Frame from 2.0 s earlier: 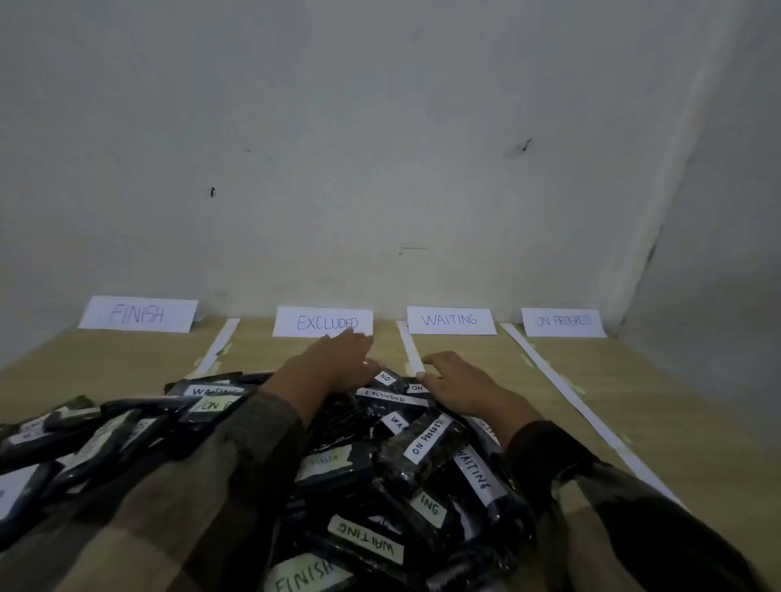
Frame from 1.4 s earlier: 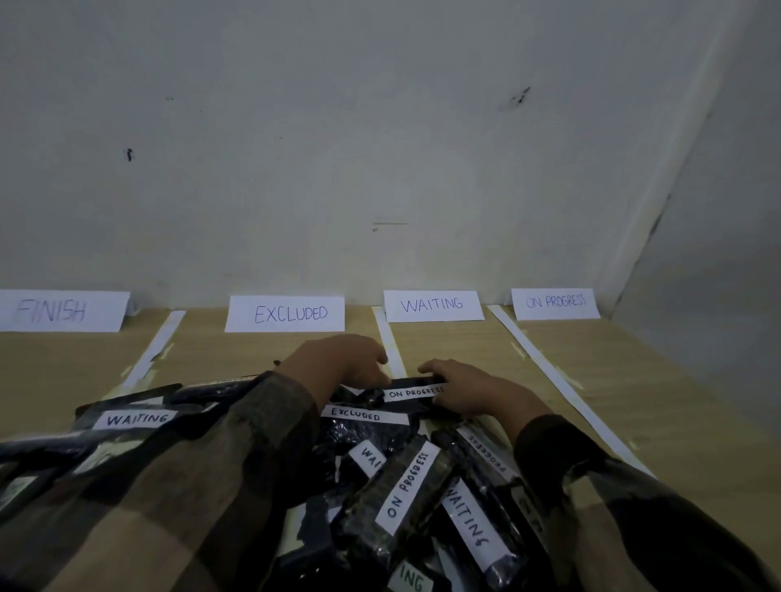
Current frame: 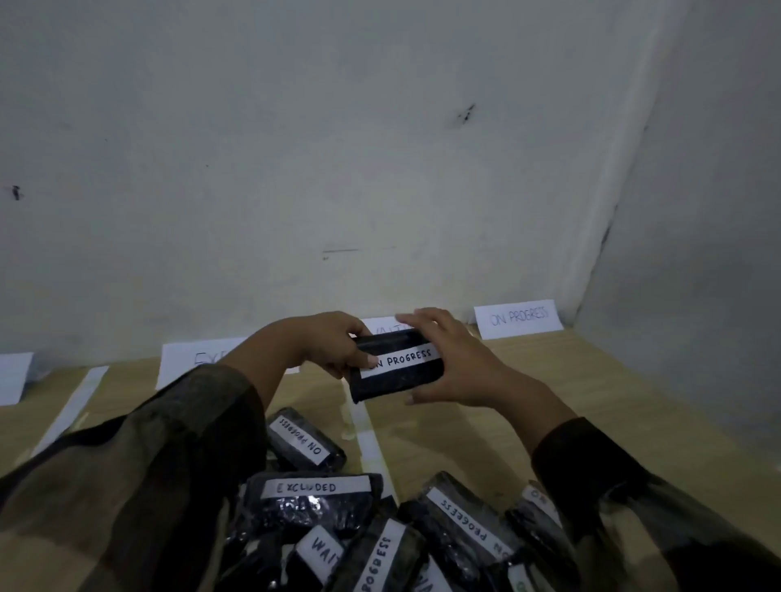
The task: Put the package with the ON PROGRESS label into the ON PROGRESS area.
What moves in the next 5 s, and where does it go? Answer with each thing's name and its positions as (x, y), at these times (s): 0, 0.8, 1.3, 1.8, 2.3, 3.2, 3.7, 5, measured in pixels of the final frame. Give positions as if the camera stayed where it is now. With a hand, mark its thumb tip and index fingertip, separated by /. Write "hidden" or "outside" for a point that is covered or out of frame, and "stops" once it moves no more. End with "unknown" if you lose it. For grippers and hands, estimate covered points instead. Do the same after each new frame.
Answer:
black package with white ON PROGRESS label: (394, 364) (558, 350) (565, 342) (556, 343) (571, 345) stops
narrow black package with white ON PROGRESS label: (303, 442) (303, 442) (303, 442) (303, 442) (303, 442) (303, 442) (296, 434) (354, 338)
left hand: (379, 359)/(374, 351) (518, 358)/(504, 323) (524, 359)/(510, 339) (522, 364)/(511, 346) (499, 358)/(491, 329) (298, 405)/(300, 367) (277, 431)/(287, 388) (323, 344)/(305, 315)
right hand: (403, 398)/(396, 314) (569, 374)/(562, 325) (577, 360)/(569, 323) (571, 354)/(557, 326) (557, 347)/(542, 311) (348, 412)/(341, 369) (303, 461)/(324, 430) (378, 351)/(367, 309)

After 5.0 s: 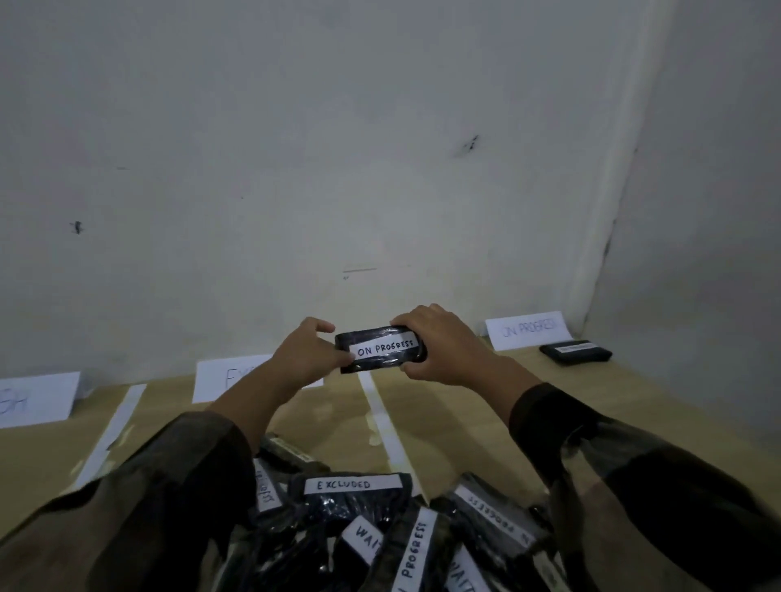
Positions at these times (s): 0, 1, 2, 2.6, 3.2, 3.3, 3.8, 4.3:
narrow black package with white ON PROGRESS label: (381, 348) (527, 351) stops
small shiny black package with white ON PROGRESS label: hidden (563, 517) (563, 517) (563, 517) (563, 517) (562, 508) (504, 443) (525, 410)
left hand: (353, 354)/(334, 328) (489, 375)/(479, 348) (485, 372)/(477, 341) (492, 413)/(488, 372) (523, 479)/(517, 439) (525, 479)/(515, 439) (493, 431)/(488, 429) (503, 400)/(493, 378)
right hand: (402, 359)/(391, 321) (544, 358)/(534, 332) (533, 352)/(523, 324) (511, 402)/(503, 372) (547, 537)/(536, 456) (548, 527)/(533, 440) (511, 467)/(504, 418) (541, 450)/(526, 379)

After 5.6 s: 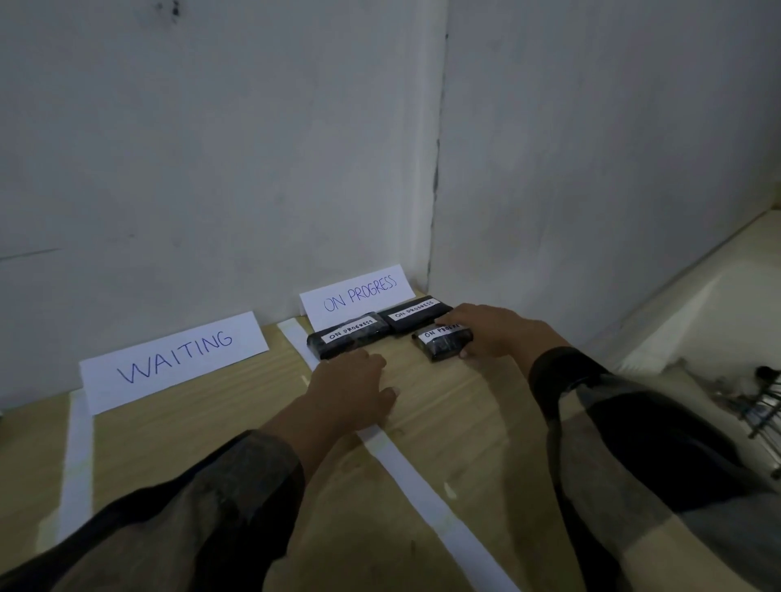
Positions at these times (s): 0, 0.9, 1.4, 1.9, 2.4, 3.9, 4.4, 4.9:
flat black package with wide green ON PROGRESS label: outside outside outside outside (241, 498) (366, 372) (363, 366) (370, 365)
left hand: (399, 383)/(383, 360) (372, 523)/(382, 458) outside outside (217, 576)/(229, 501) (298, 421)/(290, 378) (314, 420)/(303, 388) (314, 426)/(304, 391)
right hand: (461, 354)/(436, 315) (417, 492)/(405, 444) outside outside (233, 590)/(281, 497) (368, 392)/(353, 352) (382, 373)/(358, 344) (370, 374)/(377, 345)

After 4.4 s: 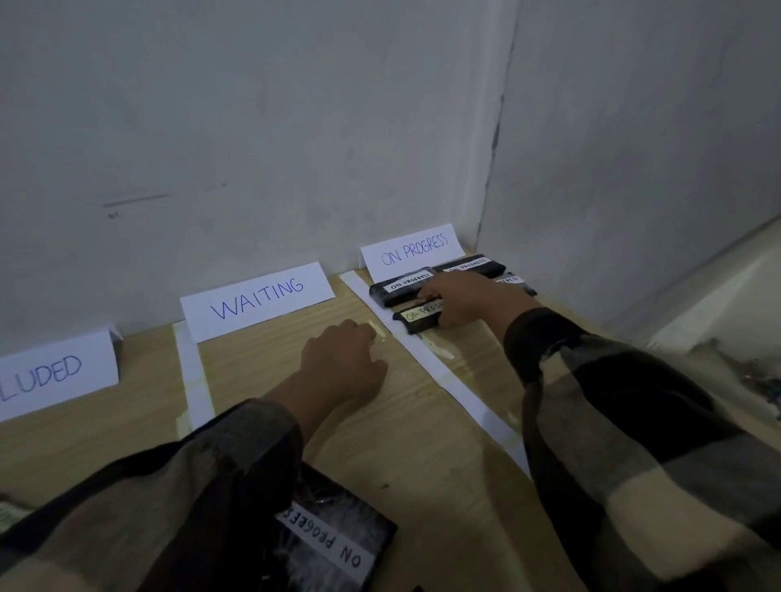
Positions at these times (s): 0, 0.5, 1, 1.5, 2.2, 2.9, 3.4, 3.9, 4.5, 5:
slim black package with green ON PROGRESS label: outside outside outside outside outside (449, 553) (462, 448) (524, 341) (523, 309) (526, 310)
left hand: (388, 355)/(375, 329) (390, 358)/(378, 330) (388, 359)/(378, 332) (384, 358)/(376, 328) (404, 454)/(412, 406) outside/(447, 504) (433, 464)/(442, 430) (480, 377)/(464, 338) (494, 359)/(482, 336) (487, 365)/(476, 334)
right hand: (441, 321)/(418, 295) (432, 321)/(436, 296) (438, 321)/(438, 301) (435, 320)/(437, 294) (432, 469)/(438, 465) outside/(450, 562) (480, 478)/(448, 415) (546, 362)/(521, 315) (538, 324)/(518, 291) (515, 319)/(501, 291)

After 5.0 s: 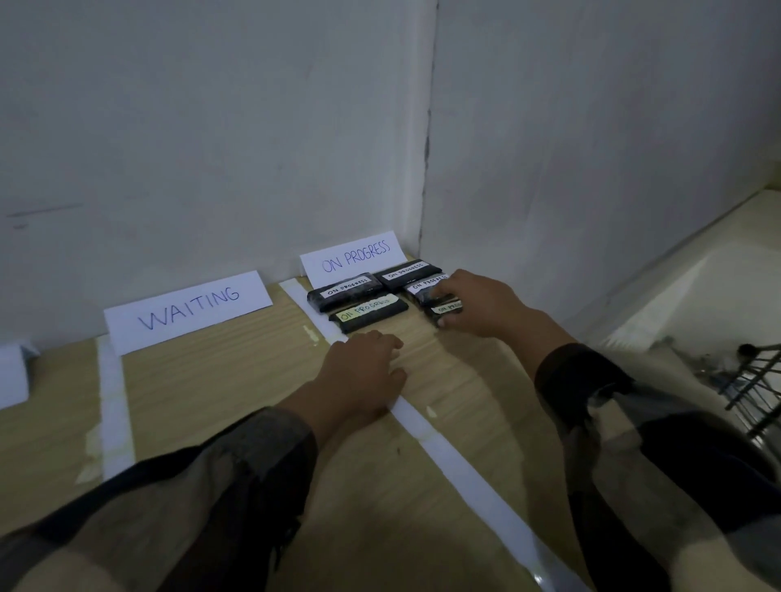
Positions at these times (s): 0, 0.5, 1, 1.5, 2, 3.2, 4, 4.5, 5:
long glossy black package with white ON PROGRESS label: hidden hidden outside outside outside (337, 344) (376, 328) (353, 355) (353, 355)
left hand: (408, 363)/(402, 335) (322, 416)/(327, 373) (166, 519)/(205, 457) outside/(28, 531) outside (285, 394)/(274, 339) (333, 371)/(320, 345) (302, 373)/(296, 334) (125, 467)/(144, 414)
right hand: (440, 319)/(428, 293) (347, 414)/(336, 378) outside/(161, 567) outside outside/(6, 493) (366, 363)/(352, 307) (406, 335)/(385, 302) (342, 346)/(331, 307) (149, 457)/(146, 412)

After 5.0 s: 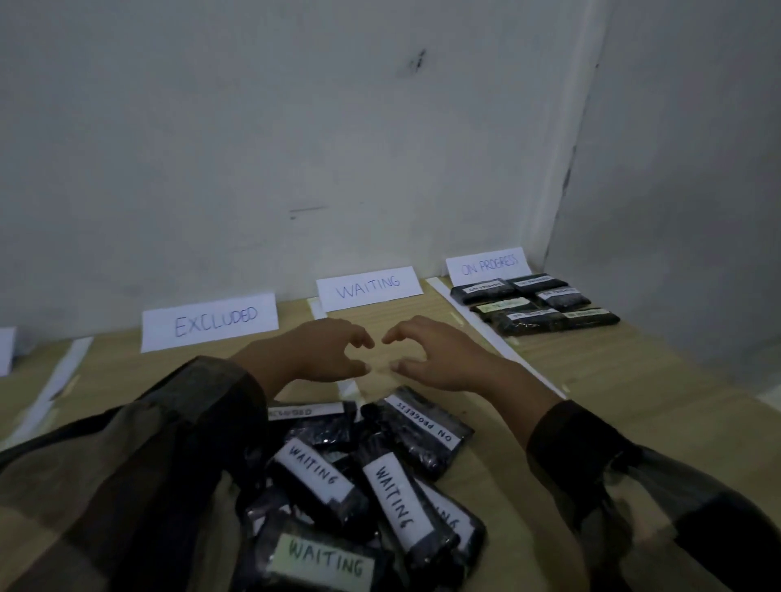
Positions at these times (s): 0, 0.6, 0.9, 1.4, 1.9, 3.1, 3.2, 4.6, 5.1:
wide glossy black package with white ON PROGRESS label: (417, 430) (417, 430) (417, 430) (415, 416) (366, 349) (347, 339) (367, 341) (618, 338) (615, 334)
left hand: (372, 366)/(373, 341) (286, 403)/(298, 384) (294, 413)/(307, 393) (361, 394)/(365, 356) (343, 358)/(346, 341) (329, 346)/(334, 335) (346, 348)/(347, 329) (590, 373)/(571, 346) (588, 375)/(571, 350)
right hand: (388, 362)/(381, 337) (317, 413)/(328, 400) (346, 400)/(343, 380) (400, 398)/(394, 355) (366, 320)/(393, 281) (346, 380)/(350, 295) (366, 381)/(366, 298) (628, 360)/(610, 315) (631, 356)/(606, 310)

